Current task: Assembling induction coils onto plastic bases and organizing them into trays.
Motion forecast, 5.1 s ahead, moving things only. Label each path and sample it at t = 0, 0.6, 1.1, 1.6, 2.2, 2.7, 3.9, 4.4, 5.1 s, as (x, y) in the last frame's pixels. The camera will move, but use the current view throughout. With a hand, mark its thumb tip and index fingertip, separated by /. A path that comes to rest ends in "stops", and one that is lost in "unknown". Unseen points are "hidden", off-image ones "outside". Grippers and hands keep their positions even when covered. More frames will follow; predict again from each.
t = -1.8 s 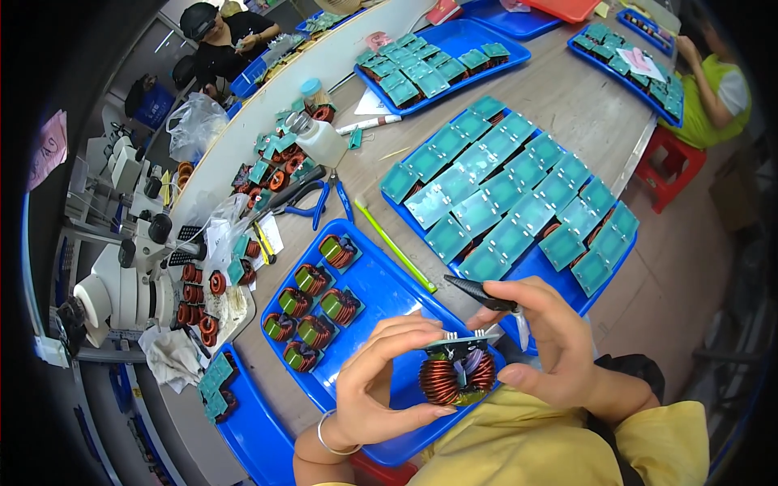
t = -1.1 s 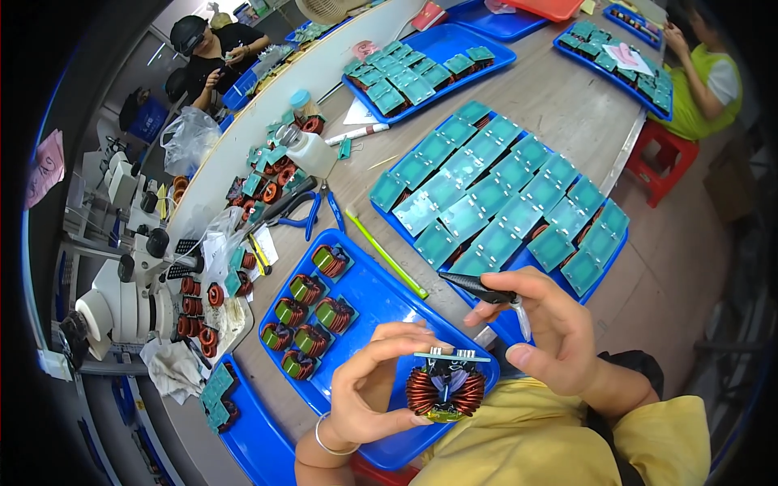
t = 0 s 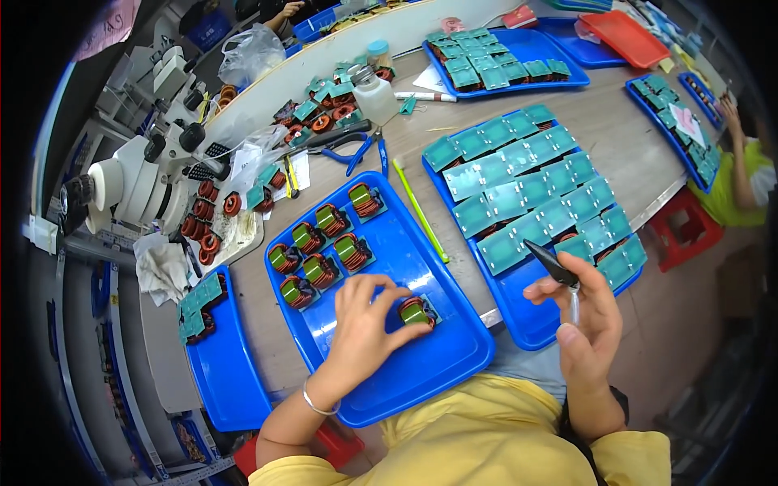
black pointed hand tool: (553, 266) (599, 262) (607, 260) (576, 247) (516, 249) (547, 249) (557, 288) (546, 262) (514, 281)
copper coil on green base: (417, 313) (388, 249) (385, 237) stops
copper coil on green base: (500, 252) (500, 252) (500, 252) (494, 293) (467, 319) (470, 315) (486, 348) (452, 340) (462, 341)
left hand: (417, 329)/(403, 293) (389, 270)/(376, 238) (496, 286)/(484, 238) (500, 317)/(492, 268) (472, 343)/(477, 316) (431, 295)/(456, 265) (462, 392)/(474, 298) (455, 390)/(459, 291) (454, 388)/(457, 304)
right hand: (559, 328)/(562, 248) (605, 322)/(604, 247) (604, 321)/(614, 249) (558, 320)/(587, 239) (498, 335)/(525, 237) (488, 356)/(566, 238) (471, 386)/(554, 286) (488, 380)/(553, 261) (468, 375)/(523, 280)

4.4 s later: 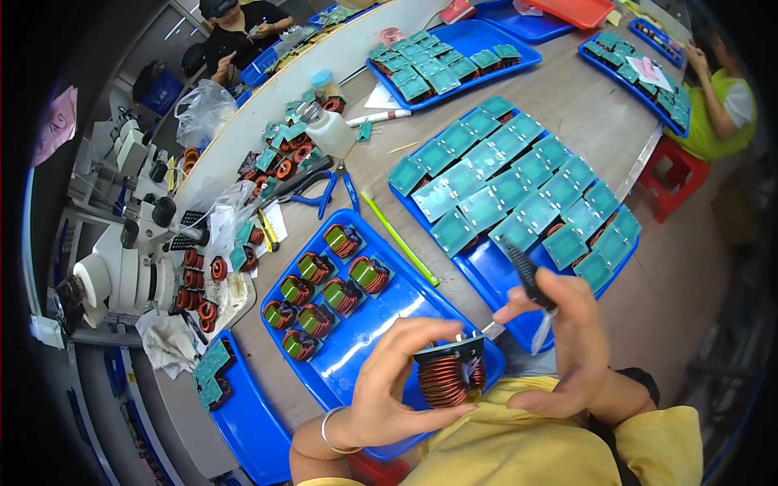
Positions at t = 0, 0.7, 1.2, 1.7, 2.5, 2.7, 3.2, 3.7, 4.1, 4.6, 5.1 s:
black pointed hand tool: (529, 275) (502, 298) (515, 313) (517, 323) (525, 321) (525, 323) (514, 302) (521, 299) (525, 304) (546, 318) (522, 290)
copper coil on green base: (451, 371) (460, 371) (461, 368) (456, 364) (471, 383) (471, 385) (456, 369) (460, 379) (462, 380) (470, 375) (461, 366)
left hand: (468, 413)/(446, 322) (465, 414)/(446, 338) (440, 385)/(448, 337) (411, 382)/(441, 339) (466, 424)/(458, 339) (466, 424)/(458, 341) (467, 402)/(449, 333) (450, 423)/(428, 341) (451, 422)/(429, 340) (459, 416)/(450, 334) (454, 403)/(426, 339)
right hand: (496, 402)/(535, 275) (477, 397)/(508, 301) (474, 394)/(509, 321) (470, 397)/(514, 336) (468, 418)/(521, 334) (466, 421)/(520, 337) (470, 402)/(518, 301) (480, 409)/(525, 299) (478, 413)/(527, 309) (480, 406)/(556, 324) (484, 386)/(534, 287)

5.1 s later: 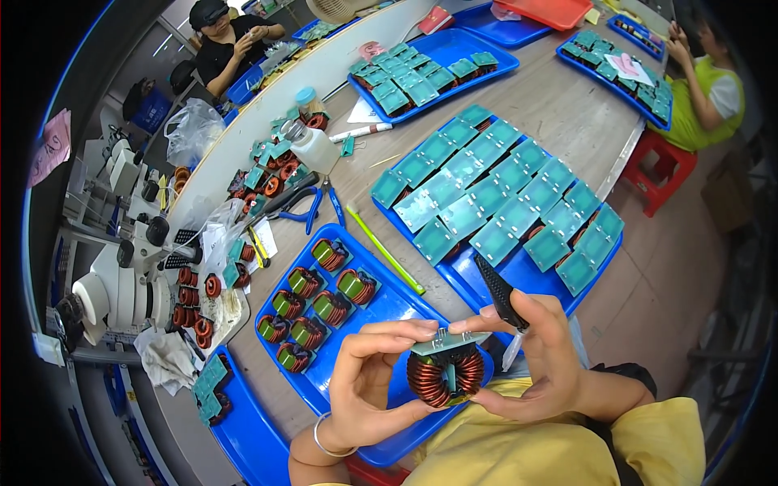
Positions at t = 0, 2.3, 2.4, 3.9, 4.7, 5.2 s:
black pointed hand tool: (501, 293) (586, 238) (583, 248) (468, 286) (494, 277) (512, 274)
copper coil on green base: (446, 369) (218, 399) stops
copper coil on green base: (434, 241) (434, 241) (434, 241) (454, 361) (471, 363) (471, 358)
left hand: (442, 405)/(409, 344) (397, 305)/(364, 270) (432, 286)/(399, 247) (439, 411)/(402, 343) (430, 408)/(451, 341) (438, 400)/(428, 324)
right hand: (472, 388)/(509, 290) (570, 309)/(592, 232) (570, 319)/(591, 241) (457, 407)/(481, 271) (474, 399)/(503, 266) (475, 400)/(519, 266)

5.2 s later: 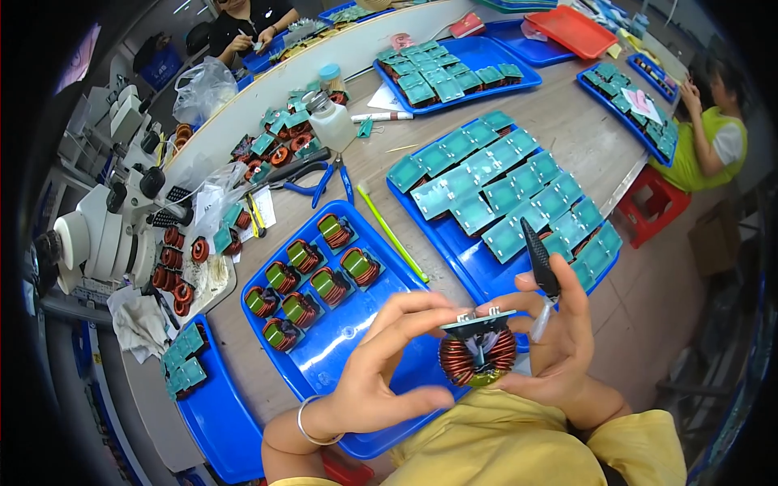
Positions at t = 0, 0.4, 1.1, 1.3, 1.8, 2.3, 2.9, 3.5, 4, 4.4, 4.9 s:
black pointed hand tool: (541, 261) (545, 280) (536, 293) (518, 293) (516, 292) (517, 298) (544, 299) (528, 282) (540, 265) (485, 337) (614, 265)
copper coil on green base: (478, 347) (468, 364) (470, 376) (461, 375) (456, 367) (464, 371) (477, 369) (466, 367) (468, 355) (469, 364) (496, 336)
left hand: (455, 384)/(453, 303) (464, 402)/(449, 320) (467, 427)/(458, 332) (469, 413)/(457, 332) (461, 417)/(454, 320) (454, 418)/(452, 332) (460, 417)/(457, 332) (462, 420)/(454, 331) (455, 408)/(441, 322) (463, 397)/(467, 314) (501, 376)/(504, 290)
right hand: (489, 386)/(550, 254) (476, 403)/(549, 277) (480, 419)/(542, 290) (468, 412)/(521, 295) (481, 409)/(523, 292) (476, 401)/(518, 295) (481, 403)/(542, 298) (481, 402)/(542, 271) (478, 392)/(542, 264) (464, 402)/(517, 351) (574, 353)/(623, 267)

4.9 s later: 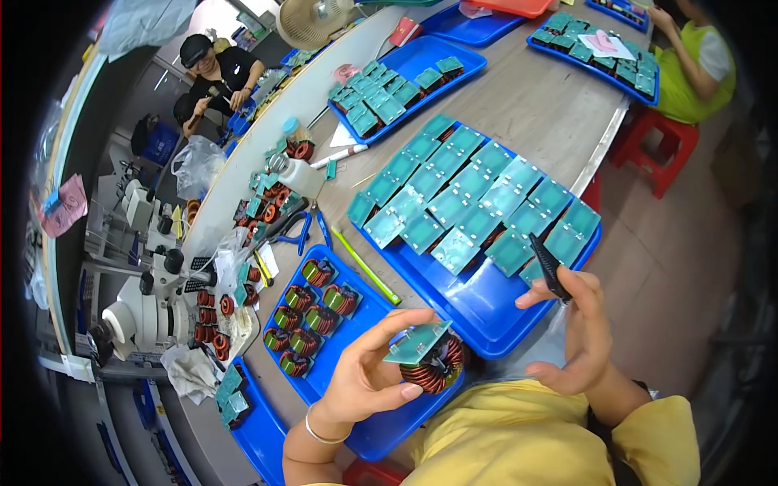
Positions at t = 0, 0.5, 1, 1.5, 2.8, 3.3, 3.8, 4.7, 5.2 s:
black pointed hand tool: (550, 267) (639, 215) (658, 206) (656, 204) (650, 213) (654, 211) (581, 244) (402, 309) (395, 320)
copper coil on green base: (427, 356) (445, 102) (405, 66) hidden hidden hidden hidden hidden hidden
copper coil on green base: (455, 252) (455, 252) (455, 252) (455, 252) (455, 252) (455, 252) (435, 274) (373, 373) (370, 384)
left hand: (422, 395)/(429, 313) (468, 119)/(441, 80) (400, 75)/(414, 56) (421, 73)/(426, 54) (440, 58)/(429, 63) (464, 139)/(450, 129) (454, 292)/(419, 255) (391, 405)/(354, 336) (387, 414)/(357, 353)
right hand: (515, 368)/(555, 271) (620, 288)/(644, 214) (648, 241)/(662, 212) (650, 243)/(660, 208) (642, 244)/(657, 219) (647, 246)/(659, 216) (579, 306)/(590, 232) (390, 403)/(394, 314) (387, 414)/(372, 323)

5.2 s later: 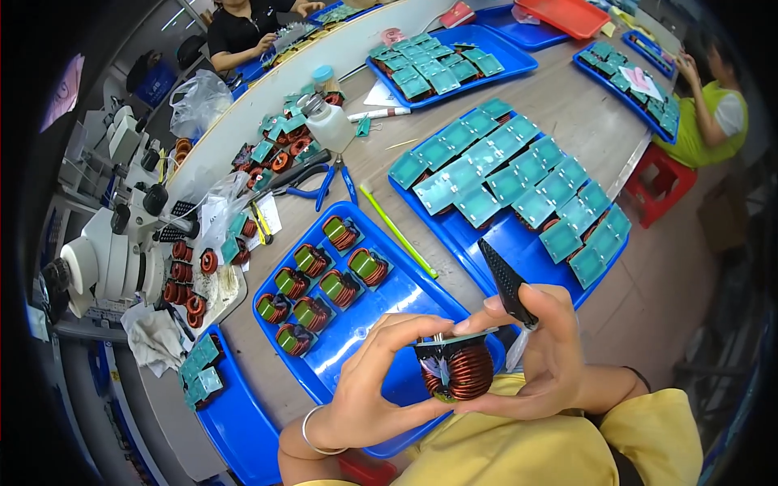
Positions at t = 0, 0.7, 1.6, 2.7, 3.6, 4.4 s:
black pointed hand tool: (508, 284) (471, 286) (501, 282) (540, 305) (524, 296) (546, 310)
copper coil on green base: (455, 364) (454, 359) (453, 360) (482, 373) stops
left hand: (455, 401)/(439, 325) (462, 399)/(434, 321) (455, 399)/(439, 321) (462, 417)/(456, 338) (463, 421)/(464, 335) (468, 425)/(458, 337)
right hand: (455, 402)/(517, 280) (452, 399)/(485, 298) (469, 394)/(507, 280) (473, 415)/(534, 322) (473, 409)/(527, 312) (503, 406)/(543, 313)

